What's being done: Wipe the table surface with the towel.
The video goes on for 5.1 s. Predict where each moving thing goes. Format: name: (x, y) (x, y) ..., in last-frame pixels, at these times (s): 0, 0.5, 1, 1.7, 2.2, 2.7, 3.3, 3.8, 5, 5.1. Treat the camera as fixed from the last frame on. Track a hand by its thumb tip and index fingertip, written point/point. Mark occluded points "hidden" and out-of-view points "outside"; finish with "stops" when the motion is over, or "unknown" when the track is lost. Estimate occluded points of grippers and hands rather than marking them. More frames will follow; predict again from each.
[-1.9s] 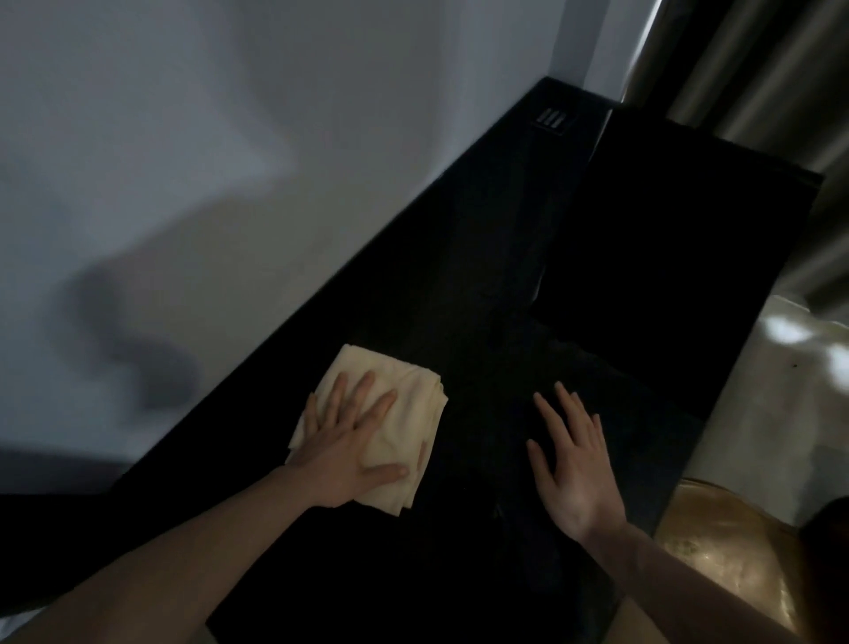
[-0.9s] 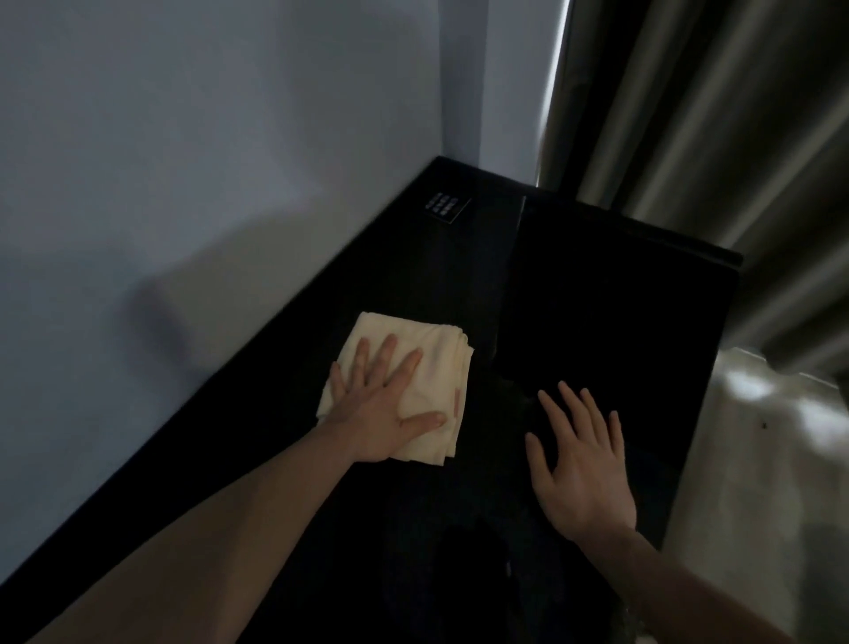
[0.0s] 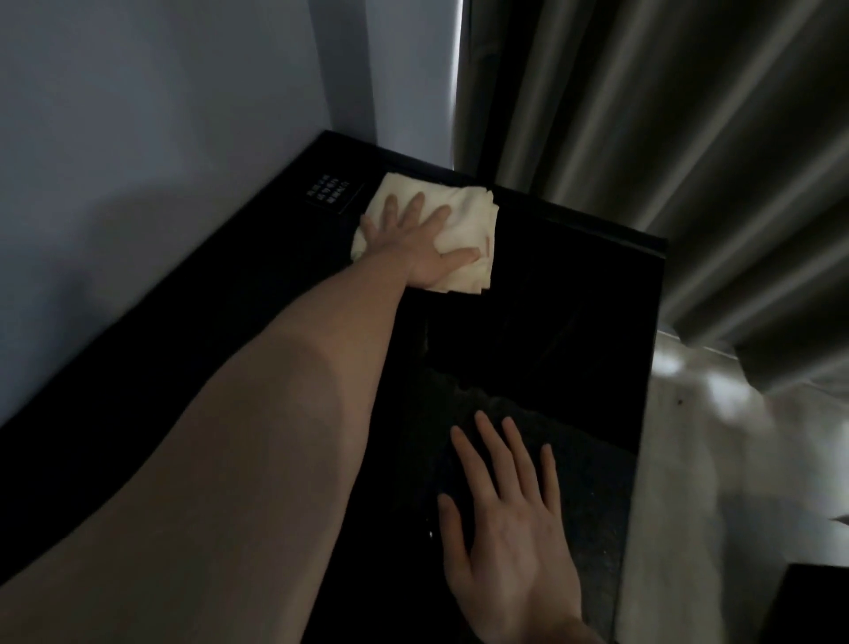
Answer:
folded cream towel: (427, 234) (403, 309) (320, 474) (406, 268) (388, 204) (312, 226) (108, 431) outside outside outside
left hand: (480, 254)/(446, 207) (453, 339)/(423, 276) (371, 519)/(348, 417) (451, 294)/(423, 240) (434, 221)/(400, 184) (358, 243)/(319, 203) (146, 464)/(130, 373) outside outside outside
right hand: (442, 495)/(454, 428) (447, 493)/(459, 427) (466, 493)/(482, 432) (453, 491)/(465, 432) (453, 486)/(464, 427) (455, 489)/(466, 430) (455, 495)/(469, 437) outside outside outside

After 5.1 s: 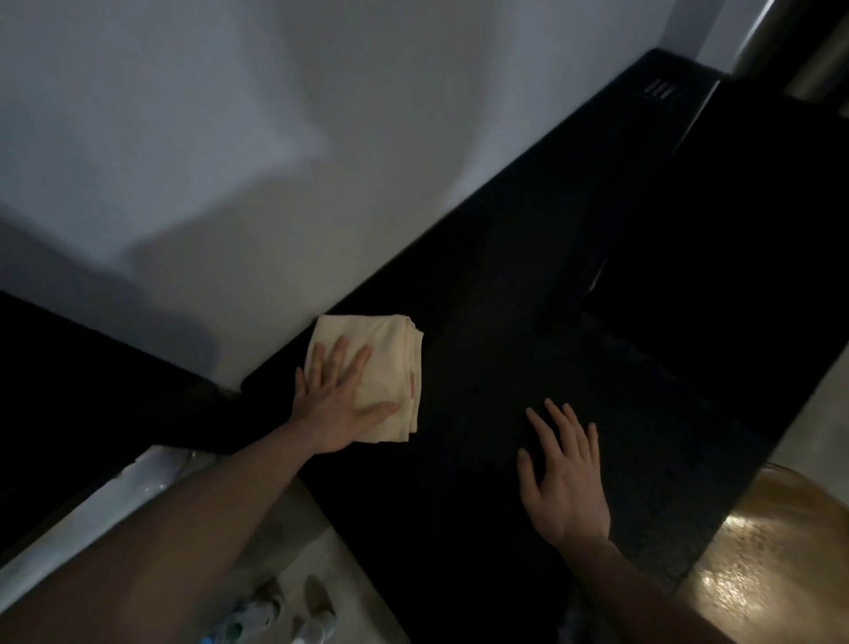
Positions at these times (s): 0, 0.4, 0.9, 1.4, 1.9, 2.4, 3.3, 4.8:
folded cream towel: (363, 378) (401, 474) (410, 482) (371, 402) (505, 608) (497, 560) outside (673, 520)
left hand: (396, 403)/(364, 344) (456, 534)/(401, 441) (347, 521)/(314, 451) (348, 521)/(309, 447) (348, 519)/(314, 444) (391, 568)/(343, 464) (392, 571)/(347, 465) (441, 634)/(380, 520)
right hand: (523, 448)/(532, 408) (512, 508)/(513, 452) (356, 516)/(378, 442) (327, 445)/(337, 380) outside/(469, 560) (413, 582)/(455, 498) outside/(544, 610) (590, 515)/(653, 480)

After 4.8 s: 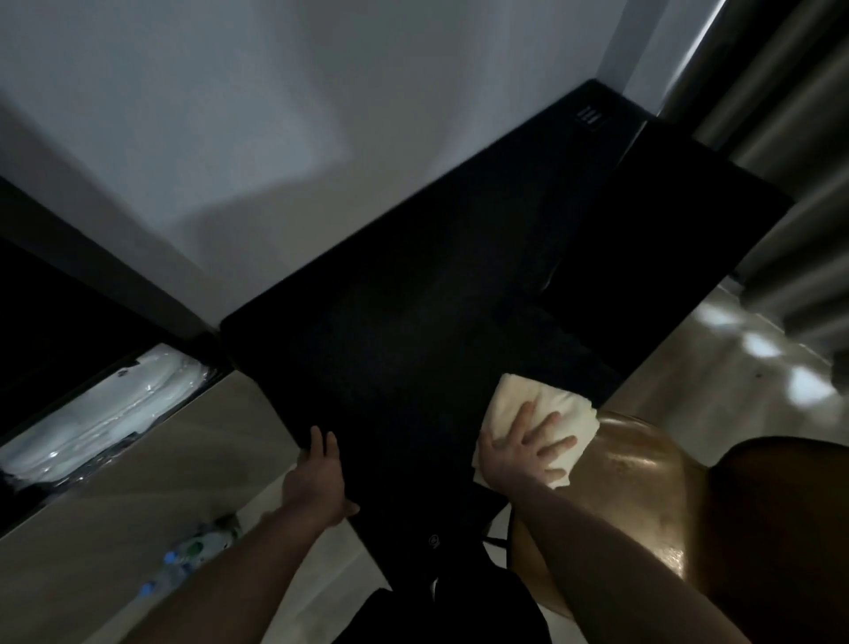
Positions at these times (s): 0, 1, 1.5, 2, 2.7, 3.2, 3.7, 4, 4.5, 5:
folded cream towel: (535, 433) (594, 380) (662, 310) (722, 250) (757, 213) (713, 245) (740, 208) (737, 209) (662, 275) (584, 351)
left hand: (363, 505)/(326, 430) (475, 360)/(465, 302) (532, 290)/(531, 239) (555, 264)/(567, 202) (557, 262)/(575, 197) (559, 262)/(578, 196) (556, 262)/(574, 199) (553, 262)/(573, 199) (543, 290)/(542, 246) (444, 366)/(448, 304)
right hand: (480, 429)/(527, 408) (550, 355)/(603, 357) (626, 290)/(674, 291) (694, 235)/(734, 234) (729, 199)/(760, 195) (675, 240)/(701, 226) (704, 191)/(731, 185) (699, 194)/(724, 187) (621, 265)/(644, 253) (536, 350)/(566, 321)

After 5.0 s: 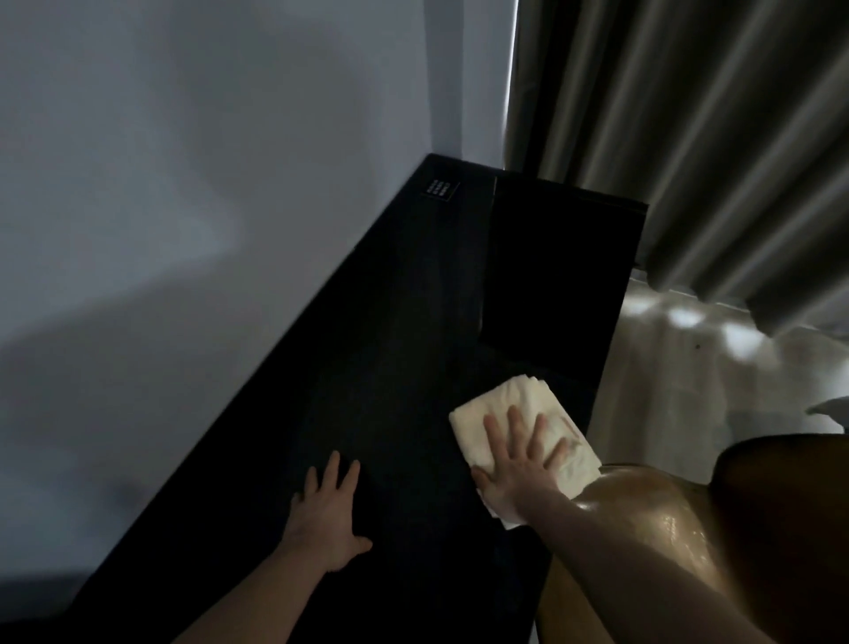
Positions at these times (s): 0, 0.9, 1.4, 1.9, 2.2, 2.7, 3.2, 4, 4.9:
folded cream towel: (523, 447) (560, 284) (532, 383) (453, 607) outside outside (472, 574) (531, 366) (555, 231)
left hand: (373, 543)/(356, 455) (411, 407)/(402, 336) (365, 477)/(355, 415) outside/(239, 636) outside outside outside/(268, 565) (384, 401)/(365, 348) (391, 369)/(383, 300)
right hand: (472, 467)/(492, 417) (512, 287)/(537, 268) (481, 397)/(504, 360) outside/(419, 574) outside outside (392, 553)/(458, 524) (470, 354)/(516, 339) (509, 231)/(537, 217)

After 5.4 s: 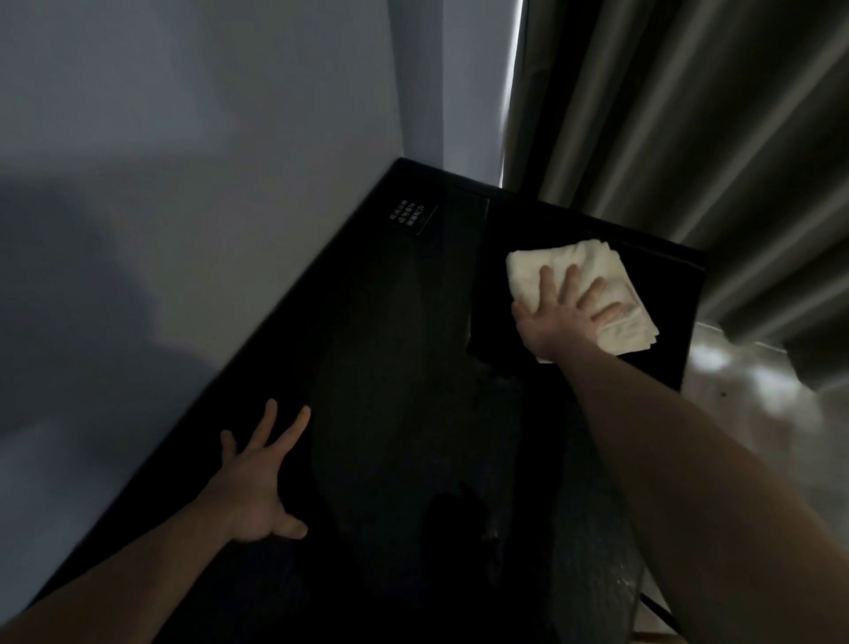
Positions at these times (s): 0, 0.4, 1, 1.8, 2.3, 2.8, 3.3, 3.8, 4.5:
folded cream towel: (578, 301) (575, 347) (579, 266) (475, 540) outside outside outside outside outside
left hand: (303, 537)/(304, 408) (302, 538)/(304, 407) (299, 536)/(303, 404) outside/(275, 570) outside outside outside outside outside
right hand: (515, 303)/(548, 273) (510, 354)/(542, 315) (518, 266)/(550, 244) (404, 584)/(429, 503) outside outside outside outside outside

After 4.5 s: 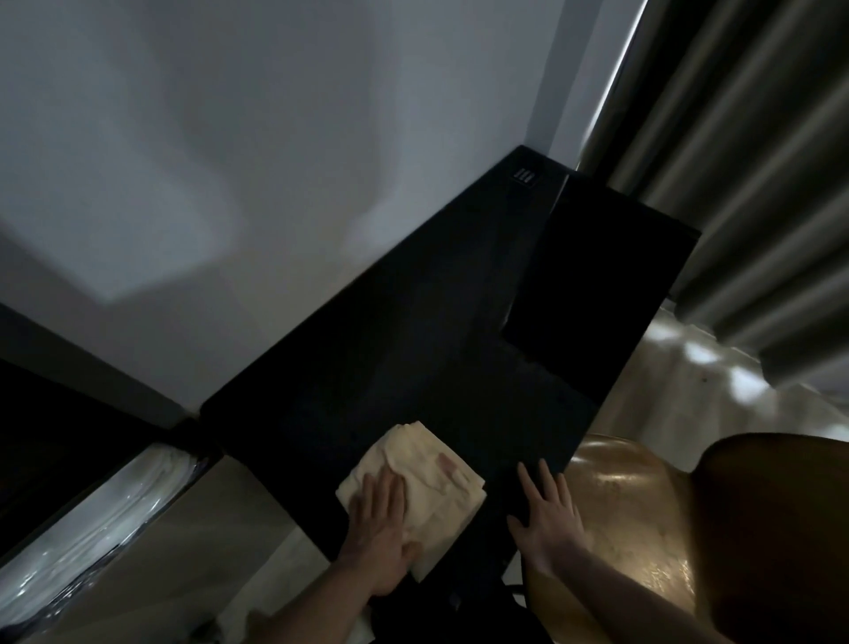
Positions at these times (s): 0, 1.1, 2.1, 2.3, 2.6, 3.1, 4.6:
folded cream towel: (413, 498) (481, 370) (567, 243) (576, 229) (585, 211) (573, 203) (582, 247)
left hand: (418, 532)/(395, 476) (512, 381)/(503, 348) (593, 248)/(586, 226) (603, 233)/(596, 212) (611, 217)/(605, 198) (594, 209)/(583, 191) (600, 260)/(594, 237)
right hand: (505, 512)/(523, 460) (577, 359)/(592, 331) (606, 301)/(613, 288) (605, 302)/(612, 288) (603, 303)/(611, 288) (604, 300)/(613, 285) (609, 298)/(626, 282)

